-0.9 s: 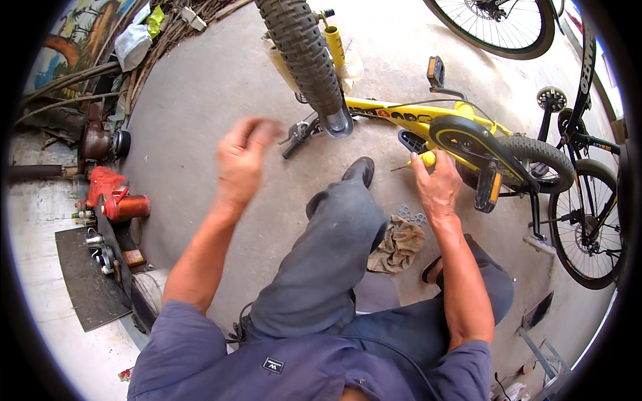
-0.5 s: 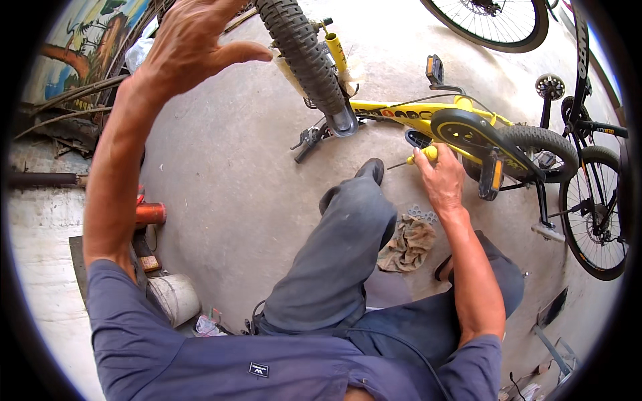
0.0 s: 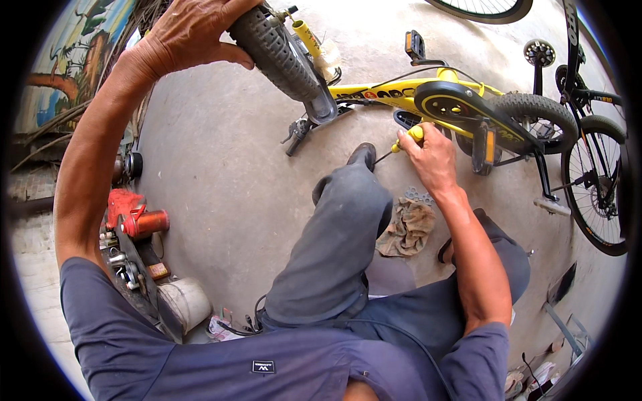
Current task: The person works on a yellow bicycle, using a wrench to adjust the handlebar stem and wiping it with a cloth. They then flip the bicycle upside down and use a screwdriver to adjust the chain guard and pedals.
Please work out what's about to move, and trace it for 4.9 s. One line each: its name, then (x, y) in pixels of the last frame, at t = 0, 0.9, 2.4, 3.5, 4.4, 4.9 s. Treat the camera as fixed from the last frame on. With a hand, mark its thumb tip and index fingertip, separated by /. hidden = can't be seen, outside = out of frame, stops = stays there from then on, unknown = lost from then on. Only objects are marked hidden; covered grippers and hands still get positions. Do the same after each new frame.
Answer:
yellow children's bicycle: (411, 95) (410, 93) (412, 91) (417, 101) (416, 107) (419, 112)
yellow-handled screwdriver: (399, 145) (404, 137) (306, 88) hidden (343, 76) (401, 67)
left hand: (243, 65)/(262, 2) (238, 35)/outside outside outside outside unknown
right hand: (401, 135)/(416, 136) (410, 112)/(416, 110) (285, 97)/(315, 69) (306, 99)/(328, 85) (337, 76)/(347, 64) (373, 70)/(387, 51)

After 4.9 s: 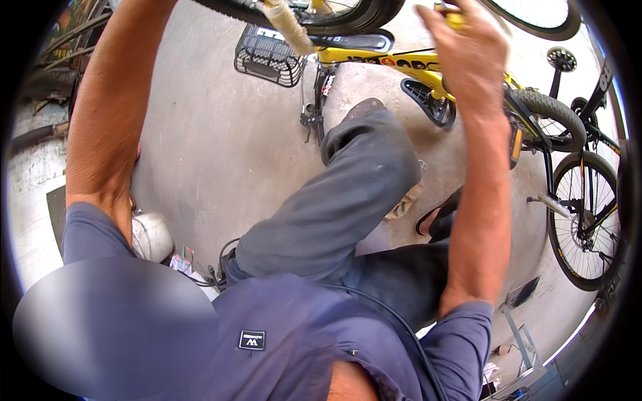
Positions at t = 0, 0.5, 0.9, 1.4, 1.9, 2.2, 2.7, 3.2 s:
yellow children's bicycle: (458, 76) (461, 85) (467, 76) (468, 71) (480, 75) (476, 77) (479, 78) (473, 76)
yellow-handled screwdriver: (453, 20) (522, 138) (545, 196) (514, 147) (522, 143) (555, 231) (540, 244) (559, 211)
right hand: (426, 11)/(442, 1) (529, 77)/(530, 74) (582, 153)/(577, 152) (497, 132)/(504, 135) (513, 125)/(510, 132) (589, 196)/(583, 199) (555, 216)/(563, 197) (555, 209)/(560, 197)

